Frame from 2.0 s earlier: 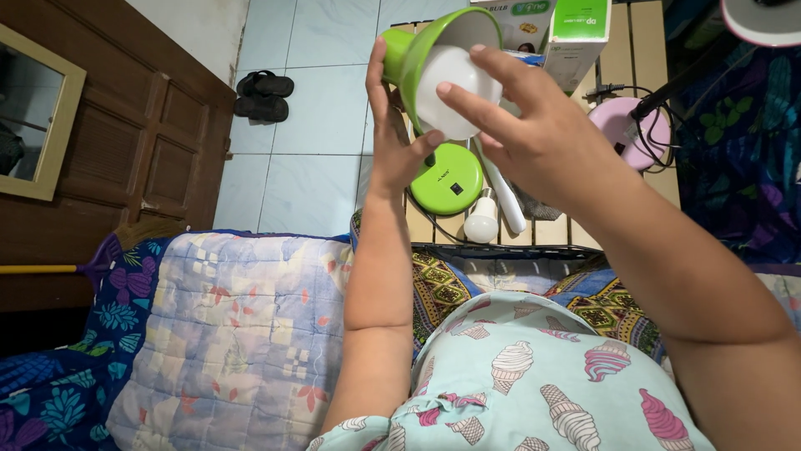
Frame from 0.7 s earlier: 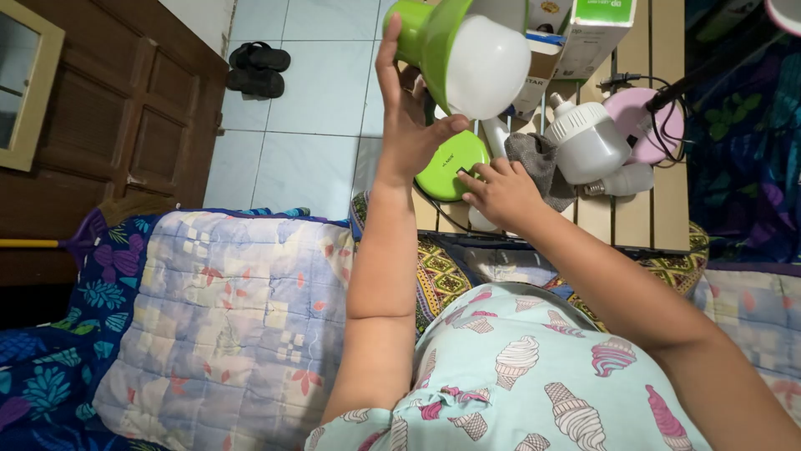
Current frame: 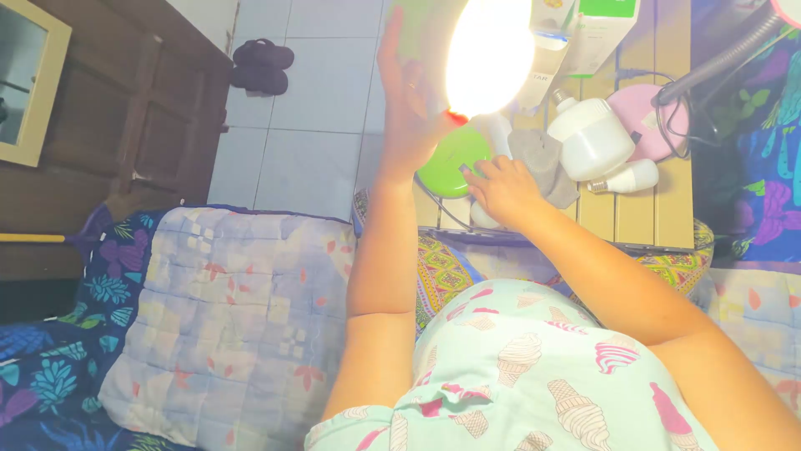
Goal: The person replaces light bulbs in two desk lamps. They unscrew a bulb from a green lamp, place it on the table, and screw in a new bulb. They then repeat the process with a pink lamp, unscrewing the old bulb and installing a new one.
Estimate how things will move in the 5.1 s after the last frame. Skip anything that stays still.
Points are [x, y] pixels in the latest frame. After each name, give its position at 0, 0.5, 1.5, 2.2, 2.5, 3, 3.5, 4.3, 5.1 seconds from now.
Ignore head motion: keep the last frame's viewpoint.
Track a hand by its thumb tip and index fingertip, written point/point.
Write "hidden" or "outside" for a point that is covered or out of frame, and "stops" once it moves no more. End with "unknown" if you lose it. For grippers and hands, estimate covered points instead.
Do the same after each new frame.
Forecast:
green desk lamp: [436, 65] [437, 65] [502, 93] [502, 93] [502, 93] [502, 93] [491, 89] [470, 85] [473, 75]
wide white LED bulb: [488, 63] [491, 61] [544, 126] [544, 126] [544, 126] [544, 126] [535, 118] [521, 110] [526, 101]
small round white bulb: [483, 215] [483, 215] [483, 215] [483, 215] [483, 215] [483, 215] [485, 196] [524, 186] [528, 146]
large white bulb with ribbed collar: [589, 137] [589, 137] [589, 137] [589, 137] [589, 137] [589, 137] [589, 137] [589, 137] [594, 117]
left hand: [476, 106]/[420, 23] [480, 115]/[423, 29] [520, 163]/[518, 84] [469, 139]/[445, 65] [451, 140]/[420, 70] [429, 134]/[401, 85] [443, 102]/[439, 89] [422, 105]/[411, 77] [503, 166]/[496, 150]
right hand: [475, 193]/[465, 173] [474, 192]/[463, 167] [472, 179]/[476, 172] [470, 191]/[462, 168] [471, 190]/[464, 165] [488, 211]/[490, 177] [484, 245]/[473, 208] [519, 211]/[520, 177] [564, 157]/[571, 122]

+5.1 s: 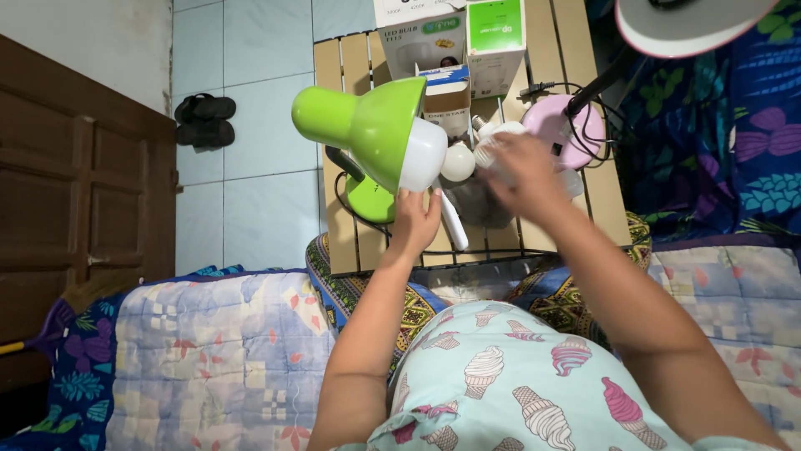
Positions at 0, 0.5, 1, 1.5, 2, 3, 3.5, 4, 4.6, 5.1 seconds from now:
grey cloth: [476, 203] [492, 208] [456, 211] [414, 220] [394, 223] stops
medium white cylindrical bulb: [572, 183] [572, 183] [572, 183] [572, 183] [575, 191] [577, 193] [571, 185] [578, 176] [552, 172] [552, 172]
white power strip: hidden hidden hidden hidden hidden hidden hidden [626, 197] [718, 141] [734, 219]
black cord with plug (green lamp's): [376, 228] [376, 228] [376, 228] [376, 228] [376, 228] [376, 228] [376, 228] [376, 228] outside [789, 190]
left hand: [438, 192]/[430, 178] [488, 201]/[474, 181] [426, 191]/[426, 183] [409, 206]/[397, 189] [553, 130]/[556, 85] [603, 198]/[577, 152] [568, 198]/[570, 167] [569, 195]/[580, 160] [723, 160]/[721, 176] [733, 217]/[742, 223]
right hand: [488, 177]/[486, 146] [493, 175]/[521, 129] [492, 162]/[516, 123] [574, 166]/[582, 134] [572, 209]/[582, 170] [627, 193]/[621, 199] [612, 210]/[606, 215] [633, 202]/[627, 192] [718, 188]/[743, 183] [678, 240]/[736, 208]

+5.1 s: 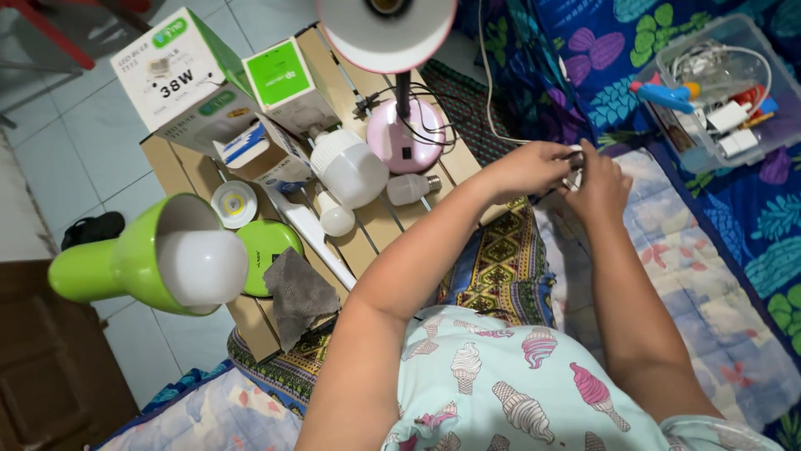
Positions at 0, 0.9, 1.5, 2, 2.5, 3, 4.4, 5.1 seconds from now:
medium white cylindrical bulb: [411, 188] [411, 188] [411, 188] [411, 188] [416, 198] [414, 198] [401, 208] [401, 208]
white power strip: [572, 169] [555, 238] [551, 236] [557, 243] [544, 256] stops
black cord with plug (pink lamp's): [365, 105] [365, 105] [365, 105] [365, 105] [365, 105] [358, 111] [486, 127] [541, 170]
black cord with plug (green lamp's): [569, 160] [545, 282] [489, 308] stops
left hand: [573, 165]/[585, 162] [520, 300]/[529, 241] [464, 255]/[473, 232] [444, 244]/[456, 227] [414, 206]/[422, 191] [413, 203]/[422, 188] [498, 139]/[493, 144] [538, 179]/[539, 174]
right hand: [553, 190]/[583, 143] [539, 246]/[572, 231] [548, 237]/[571, 246] [543, 215]/[565, 182] [434, 111]/[418, 88] [414, 97]/[404, 89] [476, 70]/[481, 122] [523, 180]/[541, 156]

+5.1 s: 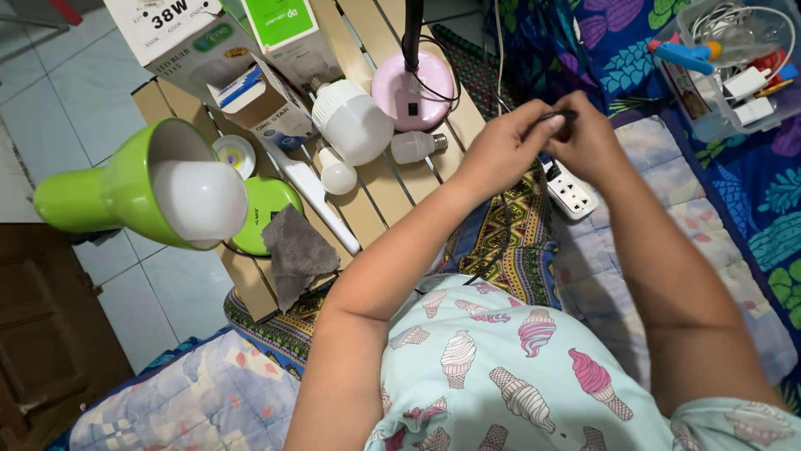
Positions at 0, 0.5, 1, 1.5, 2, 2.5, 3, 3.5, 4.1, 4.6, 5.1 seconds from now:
pink desk lamp: [412, 53] [412, 53] [412, 53] [412, 53] [412, 53] [478, 72] [475, 60] [457, 79] [454, 76] [463, 76] [557, 105]
white power strip: [568, 190] [568, 190] [568, 190] [558, 189] [578, 198] [607, 221] [606, 214] [604, 203] stops
black cord with plug (pink lamp's): [561, 118] [577, 140] [578, 188] [567, 191] [597, 207] [616, 221] [584, 188] [544, 146] [538, 142] [602, 205] [610, 197]
left hand: [559, 123]/[559, 120] [575, 141]/[581, 104] [524, 169]/[526, 131] [509, 171]/[527, 137] [541, 194]/[555, 164] [502, 150]/[502, 120] [464, 155]/[482, 126] [463, 158]/[460, 120] [471, 144]/[418, 88] [462, 93]/[461, 69] [480, 107]/[539, 69]
right hand: [538, 137]/[559, 113] [554, 148]/[560, 129] [574, 193]/[585, 186] [566, 199]/[574, 196] [590, 213]/[604, 210] [617, 235]/[632, 192] [473, 66]/[471, 26] [515, 128]/[515, 111] [507, 79]/[498, 74] [538, 73]/[527, 52] [675, 43]/[674, 21]

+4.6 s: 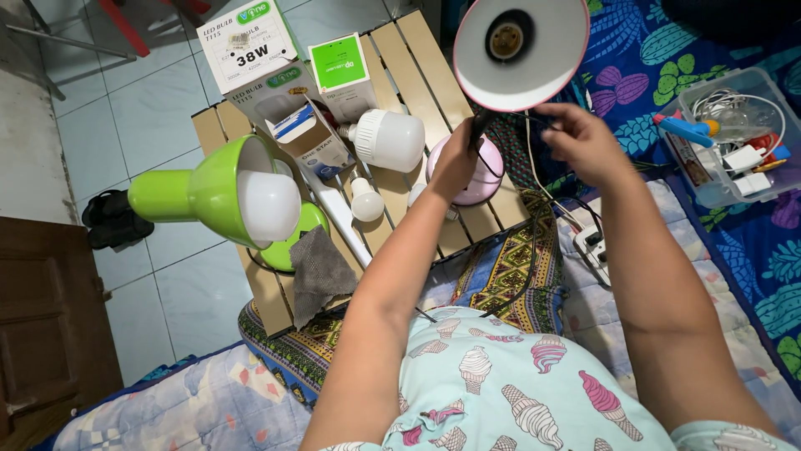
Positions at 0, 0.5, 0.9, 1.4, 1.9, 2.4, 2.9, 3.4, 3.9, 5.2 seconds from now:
medium white cylindrical bulb: [419, 195] [419, 195] [419, 195] [419, 195] [419, 195] [419, 195] [411, 197] [393, 222] [445, 193] [604, 144]
pink desk lamp: [481, 128] [562, 162] [567, 171] [541, 144] [512, 79] [476, 101] [457, 114] [449, 128] stops
black cord with plug (pink lamp's): [599, 254] [607, 248] [613, 249] [616, 251] [614, 251] [606, 251] [571, 232] stops
black cord with plug (green lamp's): [532, 263] [532, 263] [532, 263] [532, 263] [532, 263] [532, 263] [532, 263] [532, 263] hidden [542, 202]
left hand: [478, 142]/[478, 122] [494, 156]/[549, 130] [494, 149]/[543, 129] [474, 141]/[510, 103] [487, 106]/[503, 72] [469, 107]/[474, 97] [456, 121]/[452, 103] [451, 139]/[450, 121] [449, 147]/[448, 125] [541, 208]/[547, 220]
right hand: [547, 132]/[539, 114] [668, 121]/[668, 103] [698, 126]/[706, 115] [723, 156]/[734, 155] [679, 143]/[677, 134] [603, 131]/[594, 122] [427, 214]/[420, 178] [424, 230]/[428, 205] [481, 180]/[473, 168] [626, 133]/[615, 122]

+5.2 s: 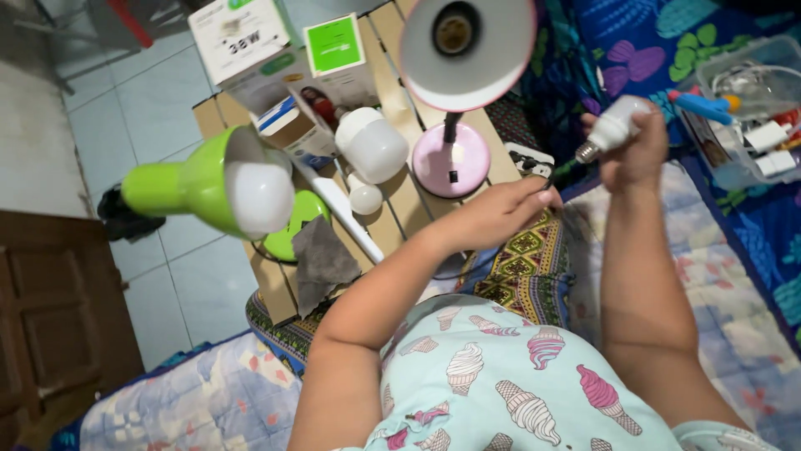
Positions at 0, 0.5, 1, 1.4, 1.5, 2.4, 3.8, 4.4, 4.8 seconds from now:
medium white cylindrical bulb: [612, 129] [595, 190] [577, 263] [561, 276] [567, 273] [578, 265] [580, 126] [480, 38] [480, 47]
pink desk lamp: [452, 123] [452, 123] [452, 123] [452, 123] [452, 123] [452, 123] [452, 123] [455, 105] [461, 119]
white power strip: [529, 162] [559, 165] [538, 214] [521, 230] [524, 229] [525, 248] [507, 251] stops
black cord with plug (green lamp's): [548, 190] [560, 214] [466, 222] [480, 239] [477, 242] [460, 237] [416, 162] [453, 126] [453, 126]
left hand: [547, 196]/[553, 208] [545, 233]/[564, 242] [467, 238]/[492, 240] [485, 255]/[500, 254] [482, 261]/[499, 261] [469, 260]/[481, 239] [432, 187]/[422, 168] [434, 25]/[467, 8] [442, 40]/[451, 8]
right hand: [635, 117]/[624, 106] [572, 174]/[571, 151] [558, 236]/[549, 233] [521, 256]/[535, 263] [528, 247]/[536, 256] [548, 240]/[556, 244] [583, 139]/[610, 101] [491, 79]/[469, 34] [487, 86]/[458, 53]

